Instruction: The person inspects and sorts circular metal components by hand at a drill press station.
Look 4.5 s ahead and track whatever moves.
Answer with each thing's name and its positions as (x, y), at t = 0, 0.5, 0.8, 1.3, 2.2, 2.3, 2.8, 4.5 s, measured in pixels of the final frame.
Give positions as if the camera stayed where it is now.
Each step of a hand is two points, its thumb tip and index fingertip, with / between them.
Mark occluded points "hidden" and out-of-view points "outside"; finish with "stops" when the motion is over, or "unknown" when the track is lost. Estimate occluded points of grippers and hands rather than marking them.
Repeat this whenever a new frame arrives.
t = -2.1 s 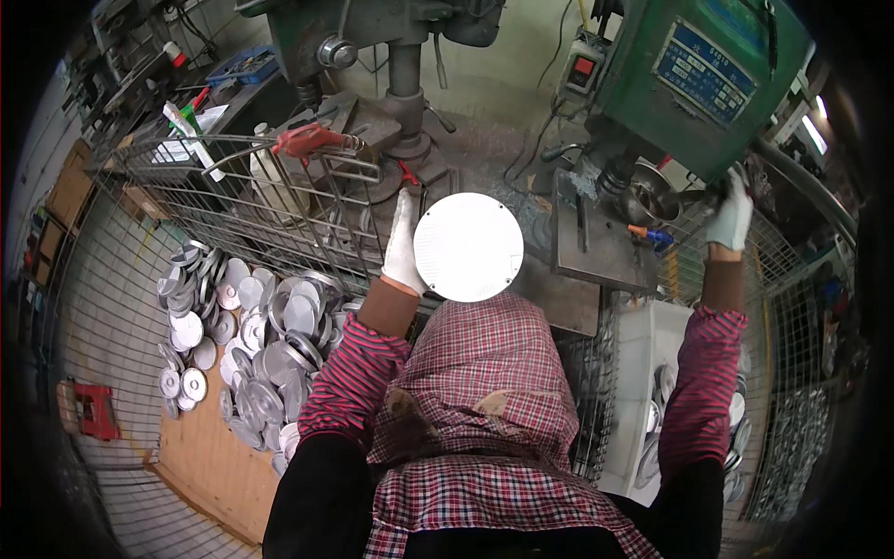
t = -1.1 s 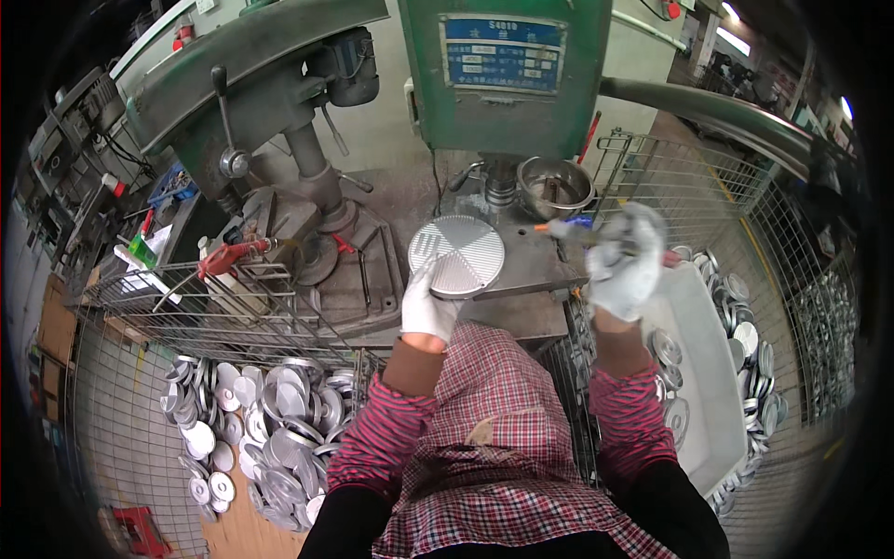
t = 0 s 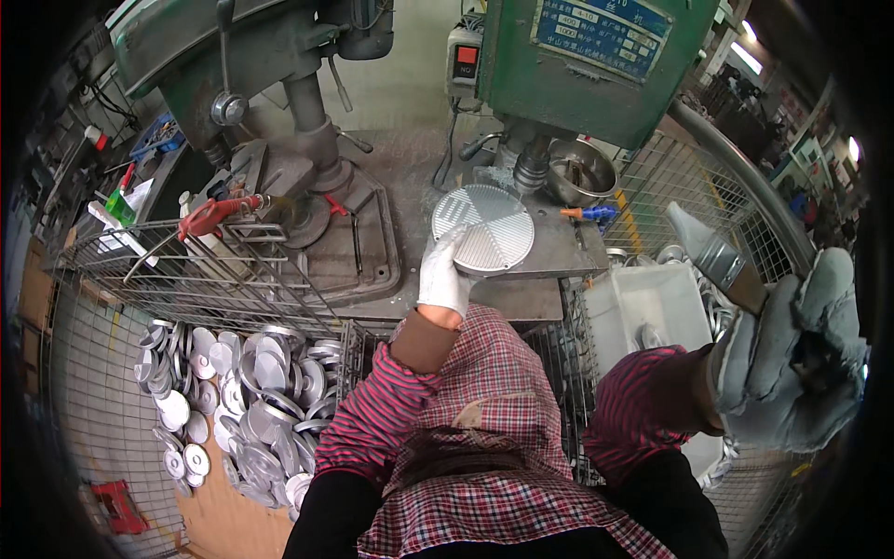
ribbed round metal disc: (483, 228) (480, 225) (481, 233) (646, 339) hidden hidden hidden hidden
ribbed round metal disc: hidden hidden hidden hidden (259, 367) (263, 364) (424, 277) (407, 239)
flat paint brush: (719, 261) (701, 202) (556, 211) (619, 226) (695, 247) (696, 254) (672, 230) (697, 226)
long steel press lever: (747, 182) (763, 130) stops
left hand: (457, 233)/(464, 221) (452, 229)/(461, 217) (455, 240)/(461, 229) (546, 315)/(548, 309) (287, 367)/(273, 363) (285, 363)/(277, 368) (414, 308)/(417, 286) (380, 250)/(392, 239)

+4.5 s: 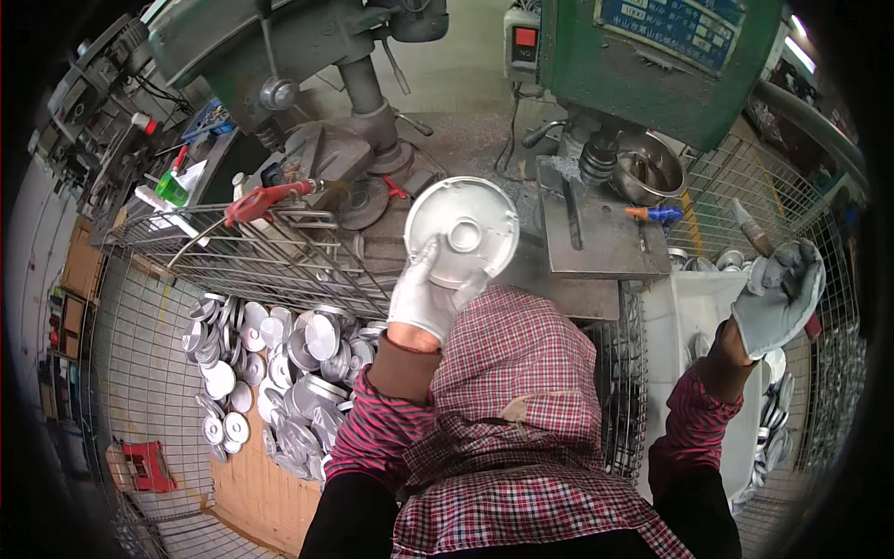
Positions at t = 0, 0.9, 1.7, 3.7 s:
ribbed round metal disc: (461, 232) (534, 209) (533, 208) hidden
flat paint brush: (758, 238) (762, 267) (784, 284) (750, 348)
long steel press lever: (819, 126) (819, 126) (814, 192) hidden
left hand: (432, 243)/(445, 231) (523, 240)/(541, 212) (523, 240)/(541, 213) (327, 355)/(323, 367)
right hand: (800, 271)/(799, 240) (799, 281)/(790, 252) (831, 335)/(833, 281) (731, 340)/(738, 343)

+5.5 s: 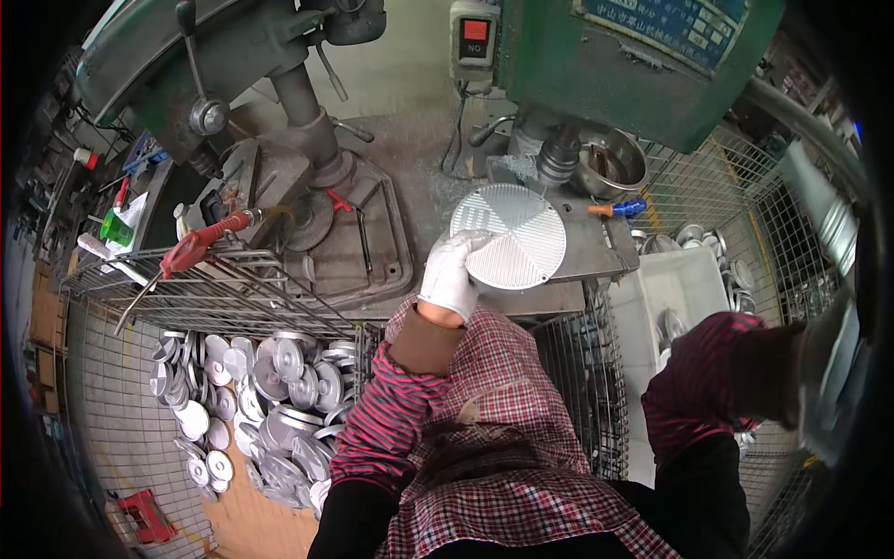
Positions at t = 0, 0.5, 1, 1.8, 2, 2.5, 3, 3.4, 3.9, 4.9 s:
ribbed round metal disc: hidden hidden hidden hidden (278, 367) (280, 364) (282, 372) (302, 363) (515, 340) (502, 238)
flat paint brush: (835, 224) (723, 230) (597, 240) (712, 336) (681, 352) (673, 297) (621, 329) (541, 344) (587, 297) (802, 243)
long steel press lever: (814, 137) (805, 128) (794, 119) stops
left hand: (476, 244)/(487, 237) (466, 238)/(478, 229) (462, 236)/(475, 228) (404, 338)/(389, 333) (362, 354)/(346, 355) (297, 362)/(289, 358) (302, 353)/(299, 350) (292, 389)/(290, 364) (466, 335)/(467, 298) (474, 233)/(479, 220)

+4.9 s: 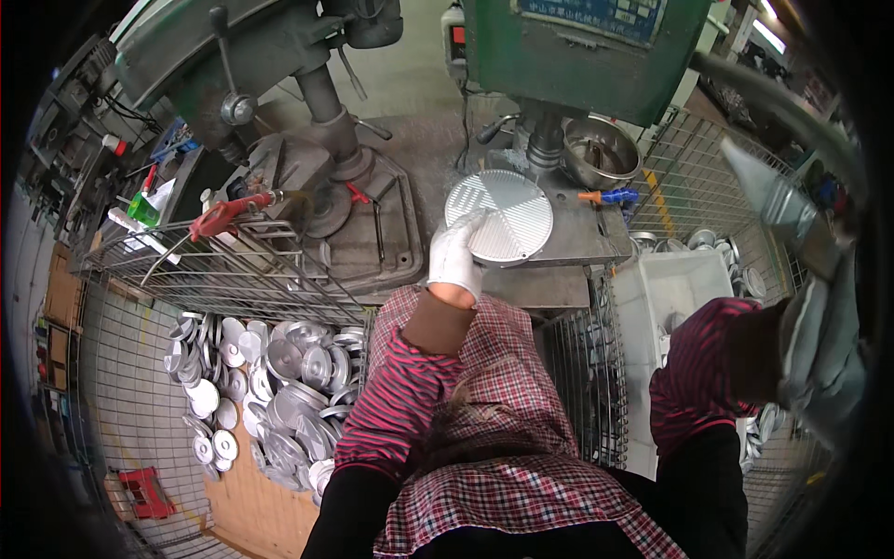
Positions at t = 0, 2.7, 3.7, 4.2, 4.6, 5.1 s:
ribbed round metal disc: hidden (316, 394) (490, 293) (463, 336) (479, 278) (496, 227)
flat paint brush: (785, 212) (624, 299) (592, 309) (594, 318) (630, 308) (611, 197)
long steel press lever: (789, 112) hidden (769, 81) stops
left hand: (478, 217)/(485, 206) (303, 409)/(301, 401) (481, 322)/(467, 285) (450, 370)/(454, 368) (460, 309)/(466, 287) (479, 232)/(483, 218)
right hand: (816, 223)/(849, 234) (601, 307)/(603, 291) (576, 302)/(572, 287) (561, 317)/(559, 301) (600, 301)/(598, 286) (660, 182)/(634, 165)

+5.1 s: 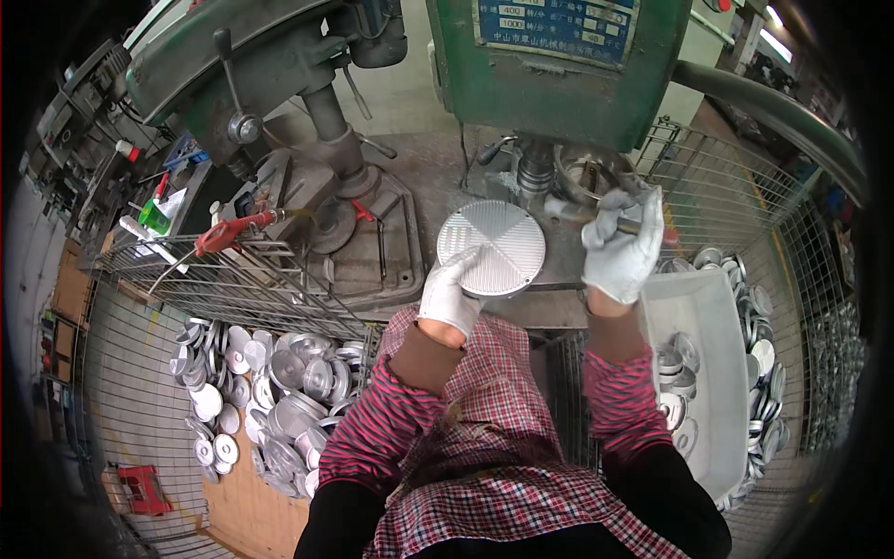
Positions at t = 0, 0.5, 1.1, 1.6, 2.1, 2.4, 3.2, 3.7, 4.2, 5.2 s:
ribbed round metal disc: (490, 249) (501, 242) (496, 241) (499, 246) (606, 317) hidden hidden hidden hidden hidden
ribbed round metal disc: hidden hidden hidden hidden hidden hidden (323, 400) (472, 344) (483, 247) (495, 240)
flat paint brush: (603, 219) (797, 165) (739, 250) (569, 229) (678, 327) (696, 347) (495, 367) (564, 306) (664, 173) hidden
long steel press lever: (782, 112) (791, 105) (793, 159) (787, 102) (787, 102) (787, 102) (787, 102) (787, 102) (787, 102) hidden
left hand: (473, 254)/(478, 239) (482, 247)/(490, 233) (475, 244)/(482, 231) (476, 248)/(485, 236) (584, 321)/(590, 305) (448, 339)/(444, 342) (313, 411)/(311, 394) (429, 321)/(449, 310) (458, 252)/(467, 239) (478, 242)/(485, 230)
right hand: (654, 203)/(628, 187) (819, 253)/(830, 287) unknown

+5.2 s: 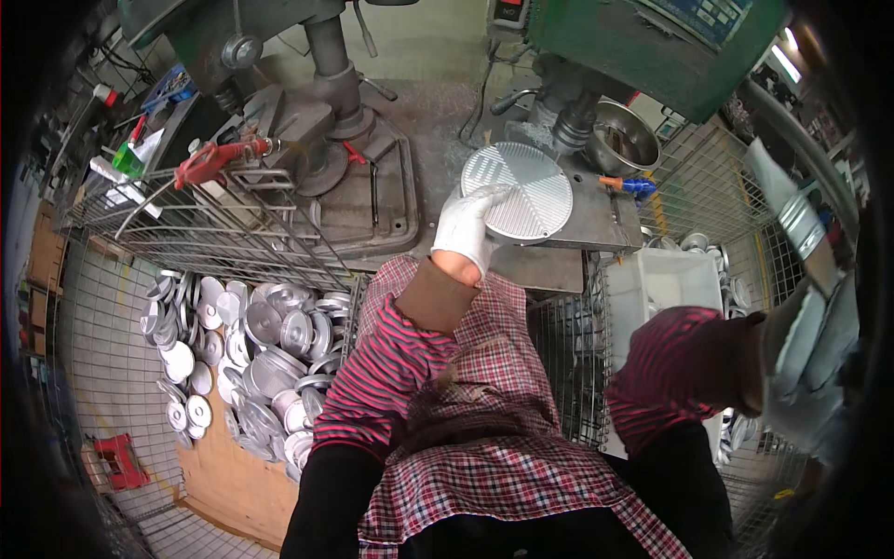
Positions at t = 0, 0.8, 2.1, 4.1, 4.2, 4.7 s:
ribbed round metal disc: hidden hidden (272, 374) (509, 186) stops
flat paint brush: hidden (703, 190) (691, 307) (830, 193) (820, 216) (782, 250)
long steel press lever: hidden (803, 114) hidden (825, 129) (827, 146) (814, 174)
left hand: (500, 192)/(506, 180) (496, 191)/(498, 178) (270, 363)/(266, 352) (493, 193)/(501, 183) (495, 189)/(505, 179) (486, 192)/(495, 179)

